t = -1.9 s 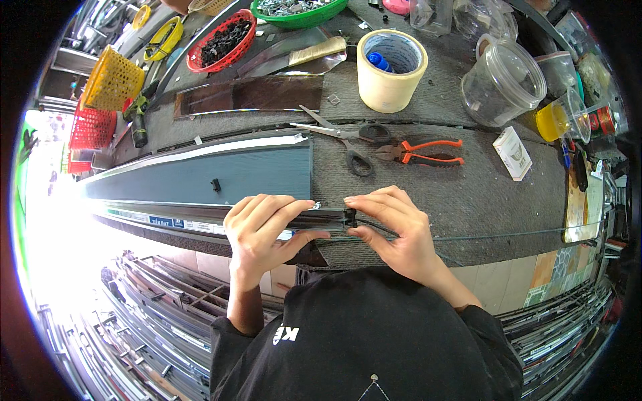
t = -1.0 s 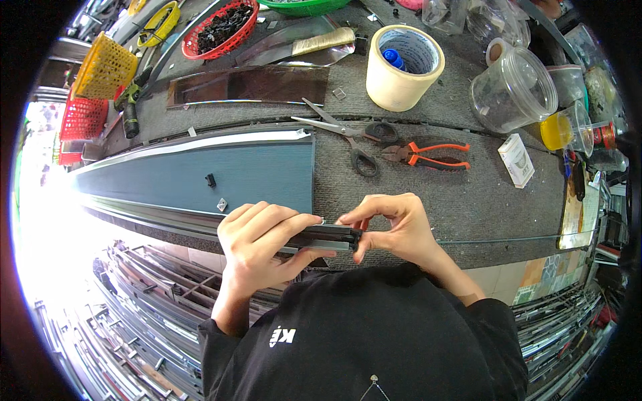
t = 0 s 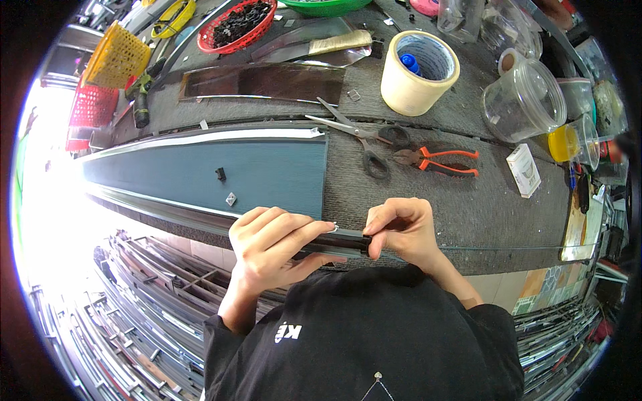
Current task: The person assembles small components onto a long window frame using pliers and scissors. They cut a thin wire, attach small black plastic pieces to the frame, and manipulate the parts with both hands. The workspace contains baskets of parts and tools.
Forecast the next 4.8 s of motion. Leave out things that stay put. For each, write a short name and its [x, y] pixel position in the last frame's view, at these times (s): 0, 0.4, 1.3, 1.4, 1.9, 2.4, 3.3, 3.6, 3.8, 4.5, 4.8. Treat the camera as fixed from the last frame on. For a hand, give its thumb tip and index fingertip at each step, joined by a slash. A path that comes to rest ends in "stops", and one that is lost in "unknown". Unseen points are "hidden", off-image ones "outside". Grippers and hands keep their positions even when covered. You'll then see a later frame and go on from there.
orange-handled pliers: [433, 159] [433, 159] [433, 159] [433, 159] [542, 263] [402, 269] [384, 270] [387, 269] [430, 264] [474, 202] [415, 166]
long dark frame rail: [215, 224] [219, 236] [220, 218] [220, 217] [244, 211] [257, 236] [252, 245] [244, 237] [237, 233] [182, 106] [182, 106]
small black plastic piece: [366, 245] [365, 263] [363, 237] [364, 235] [400, 228] [397, 240] [383, 245] [379, 239] [379, 238] [358, 236] [358, 236]
left hand: [330, 255]/[324, 223] [333, 270]/[328, 241] [334, 251]/[325, 221] [335, 249]/[328, 217] [369, 241]/[367, 213] [374, 255]/[375, 231] [366, 259]/[369, 240] [360, 253]/[363, 231] [360, 249]/[362, 227] [252, 199]/[234, 193] [227, 177]/[217, 179]
right hand: [364, 253]/[370, 234] [360, 267]/[338, 245] [419, 194]/[435, 156] [432, 187]/[452, 143] [536, 264]/[522, 244] [399, 289]/[407, 280] [382, 293]/[387, 279] [372, 291]/[382, 286] [380, 291]/[384, 276] [446, 206]/[454, 211] [413, 178]/[433, 162]

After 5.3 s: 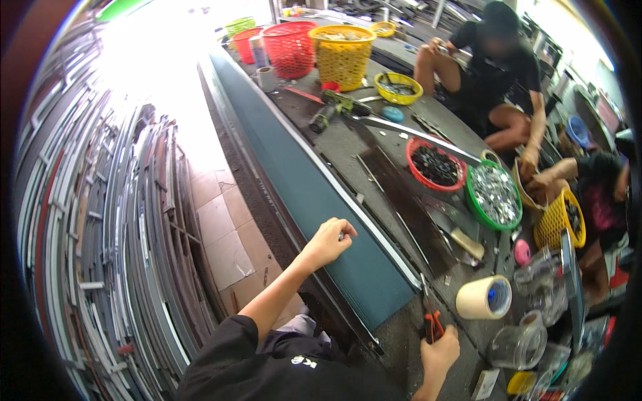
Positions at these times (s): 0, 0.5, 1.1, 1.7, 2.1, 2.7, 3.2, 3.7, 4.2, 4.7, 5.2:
orange-handled pliers: [432, 321] hidden hidden hidden [212, 66] [198, 52] [197, 42] [210, 40] stops
black-handled scissors: [426, 299] hidden hidden hidden [204, 70] [193, 56] [193, 44] [206, 42] stops
small black plastic piece: [342, 236] [263, 210] [210, 176] [210, 149] hidden hidden hidden hidden [208, 38] stops
thin gray wire: outside outside outside outside outside outside outside outside outside [196, 42] [193, 53]
left hand: [348, 238]/[350, 233] [270, 199]/[269, 198] [212, 169]/[211, 164] [208, 142]/[207, 139] [167, 144]/[165, 140] [165, 105]/[163, 103] [167, 85]/[166, 84] [200, 42]/[202, 42] [199, 38]/[201, 37] [196, 45]/[197, 44] [186, 50]/[185, 53]
right hand: [427, 342]/[443, 336] [439, 359]/[458, 341] [434, 365]/[457, 362] [290, 91]/[306, 76] [212, 69]/[211, 60] [196, 56]/[198, 52] [193, 47]/[195, 44] [206, 44]/[209, 42] [211, 43]/[215, 41] [206, 45]/[209, 42] [206, 45]/[208, 43]

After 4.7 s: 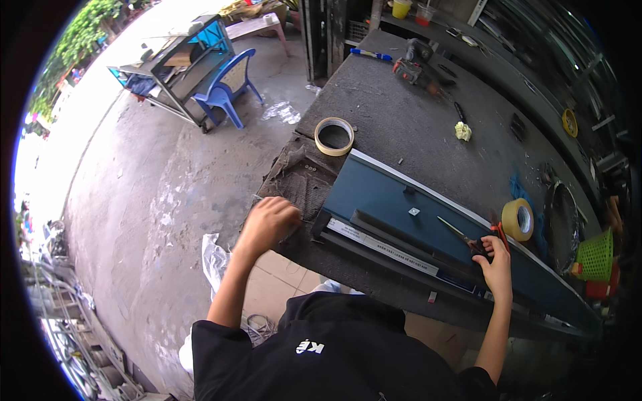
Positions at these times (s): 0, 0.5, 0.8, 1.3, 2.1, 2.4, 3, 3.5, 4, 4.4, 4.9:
black-handled scissors: [468, 241] [475, 245] [512, 268] [495, 373] [545, 369] [528, 387] [550, 387] [554, 384] [563, 383] [566, 380] [569, 382]
thin gray wire: [257, 198] [266, 243] [331, 281] [505, 383] [547, 368] [548, 374] [575, 361] [581, 359] hidden hidden hidden
left hand: [289, 218]/[288, 214] [218, 253]/[220, 262] [351, 321]/[349, 333] [506, 361]/[499, 373] [544, 363]/[538, 368] [553, 365]/[548, 367] [576, 361]/[572, 363] [582, 360]/[579, 361] unknown
right hand: [477, 258]/[485, 242] [486, 264]/[492, 254] [504, 290]/[510, 281] [490, 378]/[486, 376] [544, 366]/[543, 365] [529, 384]/[528, 382] [551, 384]/[549, 383] [555, 382]/[554, 382] [563, 382]/[563, 382] [567, 378]/[566, 378] [570, 381]/[570, 381]

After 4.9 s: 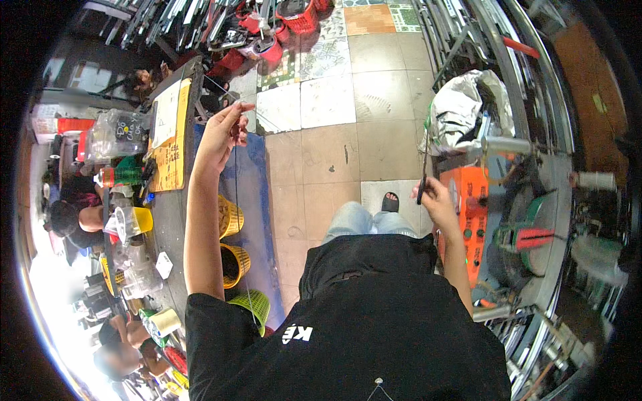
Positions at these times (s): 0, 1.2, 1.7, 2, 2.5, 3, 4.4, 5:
black-handled scissors: [423, 175] outside outside outside outside outside outside outside
thin gray wire: [238, 195] [243, 10] outside outside outside outside outside outside
left hand: [238, 104]/[253, 108] outside outside outside outside outside outside outside
right hand: [415, 192]/[414, 189] [374, 2]/[376, 4] outside outside outside outside outside outside

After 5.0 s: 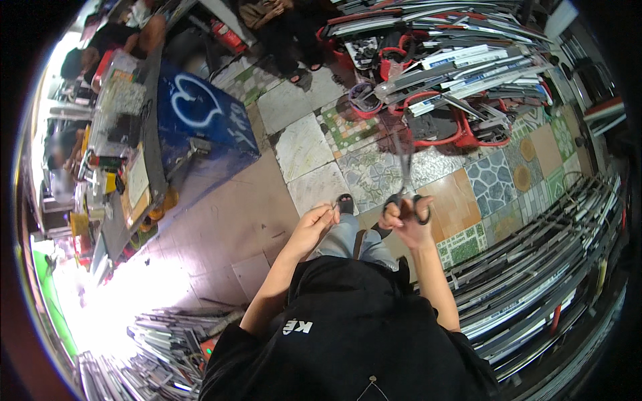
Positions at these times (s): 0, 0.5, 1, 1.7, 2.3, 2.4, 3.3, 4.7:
black-handled scissors: [405, 185] [392, 189] [275, 215] [214, 229] [110, 300] [105, 292] [82, 282] [96, 298]
thin gray wire: [334, 206] [201, 250] [194, 322] [130, 307] [112, 314] [108, 316] [102, 314] [98, 305]
left hand: [330, 209]/[333, 223] [198, 249]/[214, 252] [220, 315]/[230, 314] [133, 303]/[136, 298] [107, 323]/[109, 319] [107, 335]/[108, 332] [125, 349]/[126, 347] [97, 305]/[97, 303]
right hand: [437, 198]/[396, 216] [405, 189]/[396, 211] [306, 224]/[318, 229] [219, 234]/[224, 228] [108, 299]/[117, 305] [103, 292]/[110, 296] [82, 282]/[85, 283] [97, 300]/[97, 297]

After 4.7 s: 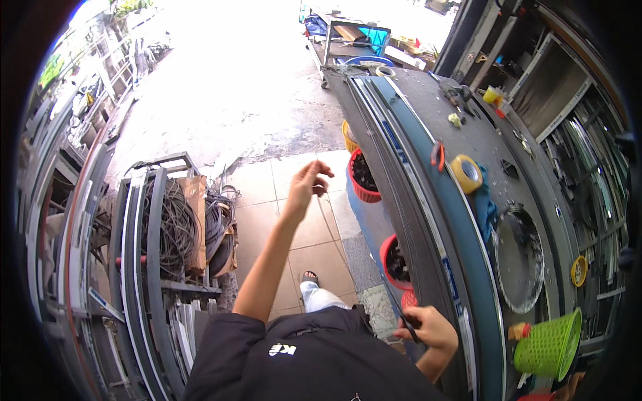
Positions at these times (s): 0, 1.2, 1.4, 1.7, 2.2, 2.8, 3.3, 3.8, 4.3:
black-handled scissors: [407, 323] [300, 52] [296, 46] [287, 58] [263, 85] [294, 147] [384, 132] [424, 135] [424, 106]
thin gray wire: [331, 231] [247, 50] [246, 47] [261, 68] [287, 107] [346, 100] [337, 76] [353, 48] [361, 56]
left hand: [315, 162]/[327, 171] [192, 38]/[193, 37] [173, 33]/[174, 34] [226, 37]/[227, 39] [309, 45]/[308, 50] [321, 98]/[316, 105] [325, 53]/[321, 57] [323, 43]/[318, 47] [387, 82]/[390, 83]
right hand: [393, 334]/[406, 327] [292, 54]/[293, 59] [288, 46]/[292, 52] [279, 57]/[283, 66] [265, 83]/[264, 89] [286, 141]/[292, 149] [366, 136]/[370, 139] [429, 137]/[431, 143] [384, 72]/[390, 78]

